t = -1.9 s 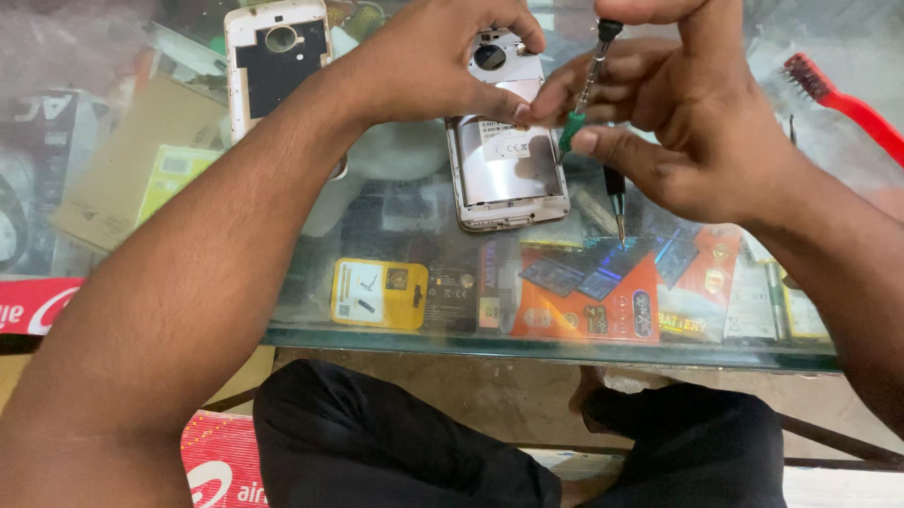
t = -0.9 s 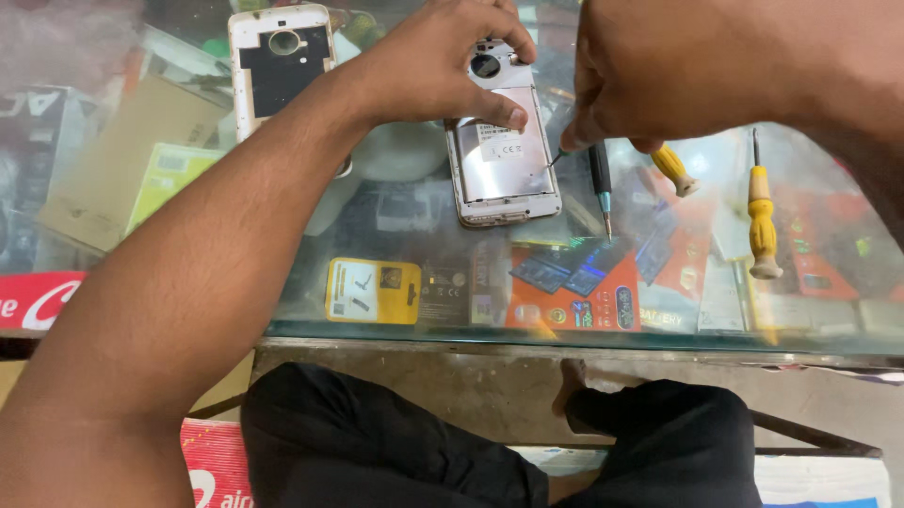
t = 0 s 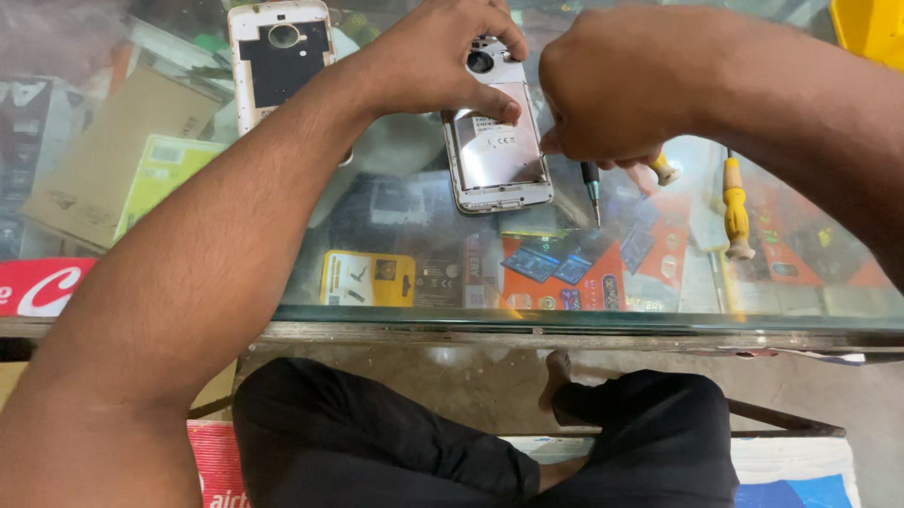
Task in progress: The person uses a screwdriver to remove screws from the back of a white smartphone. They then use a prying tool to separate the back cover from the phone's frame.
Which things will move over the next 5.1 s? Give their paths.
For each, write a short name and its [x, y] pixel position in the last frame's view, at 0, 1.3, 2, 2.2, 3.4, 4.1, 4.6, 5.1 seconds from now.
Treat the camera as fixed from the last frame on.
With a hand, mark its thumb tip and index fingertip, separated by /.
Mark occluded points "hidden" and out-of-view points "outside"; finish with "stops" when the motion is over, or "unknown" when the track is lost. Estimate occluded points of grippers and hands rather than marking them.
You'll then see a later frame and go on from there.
left hand: [516, 121]/[521, 62] [522, 123]/[526, 59] [523, 125]/[533, 60] [520, 124]/[525, 56] [518, 129]/[525, 65] [514, 128]/[518, 81] [514, 124]/[532, 65] [517, 127]/[522, 77]
right hand: [561, 149]/[609, 153] [556, 136]/[608, 122] [563, 148]/[611, 134] [555, 138]/[622, 136] [544, 168]/[561, 116] [568, 141]/[530, 74] [518, 170]/[503, 57] [536, 123]/[554, 74]

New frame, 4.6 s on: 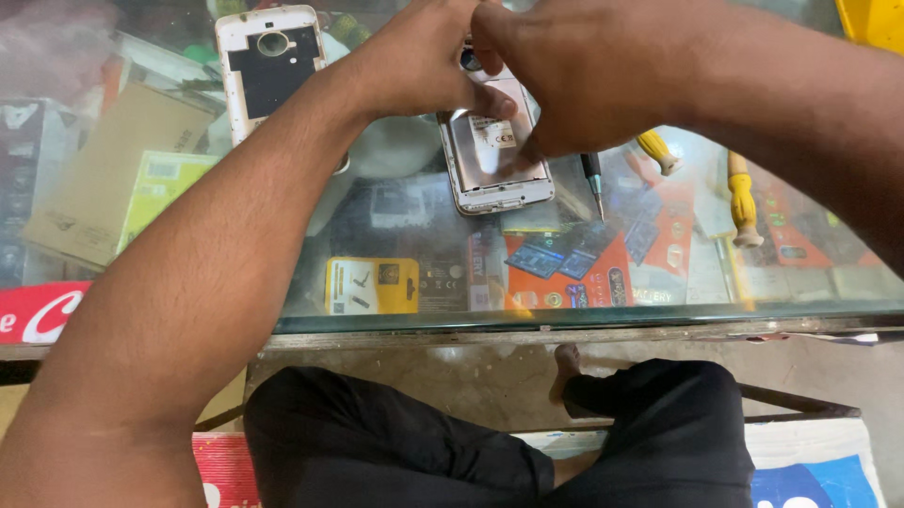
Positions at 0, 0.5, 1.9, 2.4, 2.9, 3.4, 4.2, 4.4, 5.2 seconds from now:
white smartphone with exposed metal back: [492, 123] [493, 123] [481, 137] [482, 156] [486, 153] stops
green-grip precision screwdriver: hidden hidden [602, 17] [597, 45] [599, 19] [590, 26] [601, 33] [590, 52] [601, 34]
left hand: [510, 119]/[526, 58] [514, 122]/[517, 71] [495, 132]/[505, 64] [495, 128]/[509, 59] [489, 81]/[503, 58] [456, 126]/[500, 72] [443, 133]/[475, 48] [452, 135]/[470, 42] [452, 141]/[489, 62]
right hand: [517, 166]/[497, 52] [533, 117]/[549, 66] [575, 29]/[589, 13] [581, 62]/[599, 48] [615, 5]/outside [615, 14]/[615, 10] [598, 27]/outside [572, 54]/[582, 7] [597, 22]/outside

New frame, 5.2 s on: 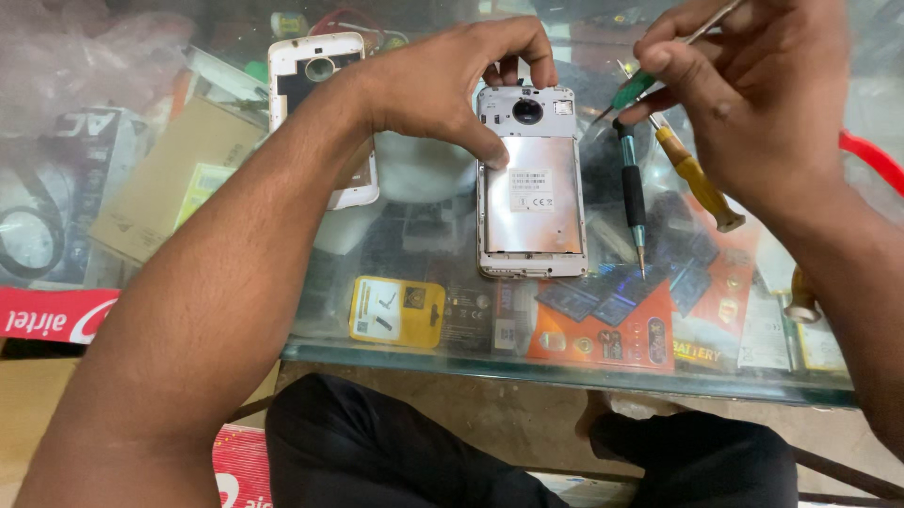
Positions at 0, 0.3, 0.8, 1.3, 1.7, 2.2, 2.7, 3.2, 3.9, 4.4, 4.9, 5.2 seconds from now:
green-grip precision screwdriver: [661, 65] [643, 74] [633, 83] [613, 90] [616, 85] [607, 89] [601, 91] [623, 95] [628, 90] [616, 86] [604, 89] [604, 90]
left hand: [493, 164]/[538, 87] [499, 178]/[551, 81] [499, 180]/[551, 84] [500, 180]/[552, 83] [496, 180]/[547, 85] [495, 182]/[551, 82] [497, 180]/[552, 82] [497, 180]/[548, 84] [503, 178]/[558, 81] stops
right hand: [658, 52]/[677, 18] [637, 79]/[664, 5] [611, 89]/[643, 22] [584, 116]/[643, 15] [599, 118]/[637, 22] [612, 114]/[644, 18] [576, 123]/[616, 52] [610, 119]/[620, 46] [612, 113]/[634, 45] [601, 119]/[671, 38] [606, 118]/[654, 7] [586, 128]/[639, 33]

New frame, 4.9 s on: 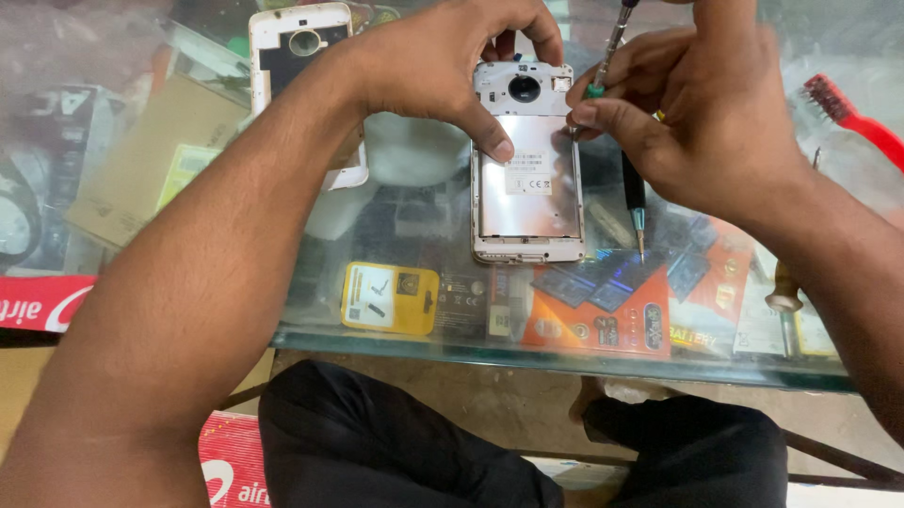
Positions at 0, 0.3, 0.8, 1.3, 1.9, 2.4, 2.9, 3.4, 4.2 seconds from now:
green-grip precision screwdriver: [603, 68] [603, 68] [606, 69] [611, 64] [610, 66] [601, 71] [609, 69] [588, 79] [604, 68]
right hand: [604, 98]/outside [584, 109]/[642, 7] [599, 106]/outside [606, 104]/outside [584, 108]/outside [599, 104]/outside [582, 93]/[654, 35] [595, 99]/[621, 3] [599, 100]/[649, 5]

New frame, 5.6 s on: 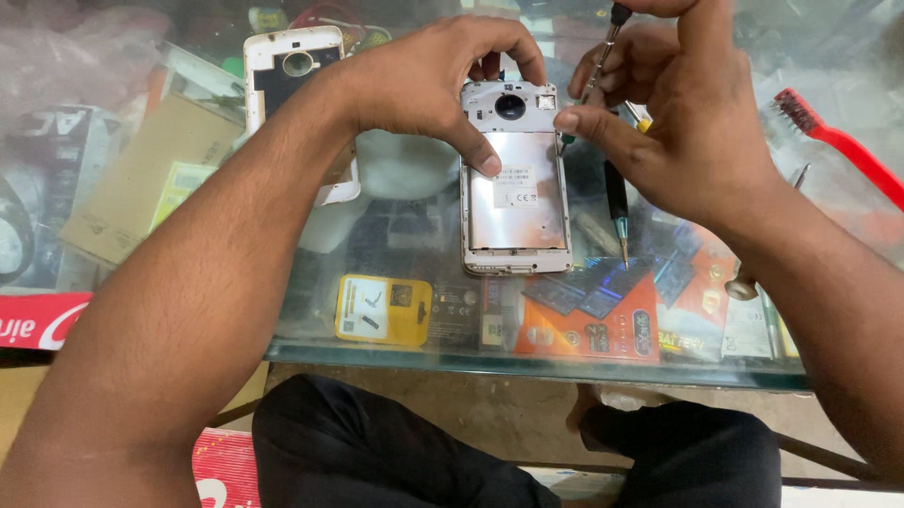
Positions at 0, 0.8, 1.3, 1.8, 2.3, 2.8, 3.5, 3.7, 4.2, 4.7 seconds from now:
white smartphone with exposed metal back: [514, 176] [513, 174] [514, 174] [515, 175] [518, 175] [535, 169] stops
green-grip precision screwdriver: [592, 80] [579, 88] [582, 86] [594, 85] [630, 102] [591, 135] stops
left hand: [482, 178]/[533, 85] [482, 178]/[534, 82] [483, 176]/[533, 84] [483, 176]/[534, 83] [487, 175]/[537, 85] [511, 175]/[559, 77] stops
right hand: [578, 111]/[629, 22] [574, 120]/[606, 29] [562, 121]/[621, 27] [580, 119]/[606, 22] [600, 119]/[637, 84] [601, 124]/[635, 127] [605, 122]/[631, 113] [603, 133]/[626, 125] [597, 131]/[620, 117] [581, 138]/[641, 142]

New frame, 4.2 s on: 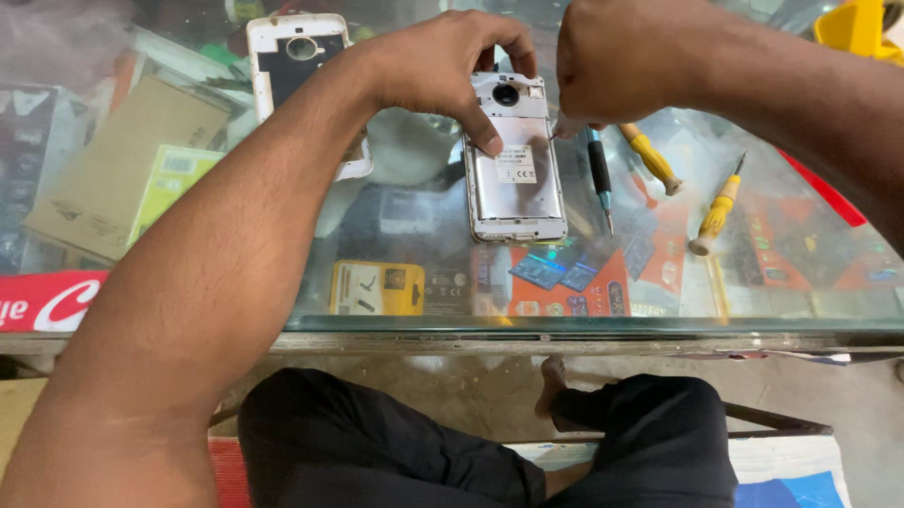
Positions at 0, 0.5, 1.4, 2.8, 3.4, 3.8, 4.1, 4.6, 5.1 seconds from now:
right hand: [567, 125]/[586, 114] [551, 133]/[604, 136] [565, 127]/[625, 139] [558, 134]/[604, 121] [567, 117]/[613, 113] [597, 129]/[574, 120] [563, 116]/[617, 123] [561, 120]/[529, 72] [576, 139]/[530, 72]

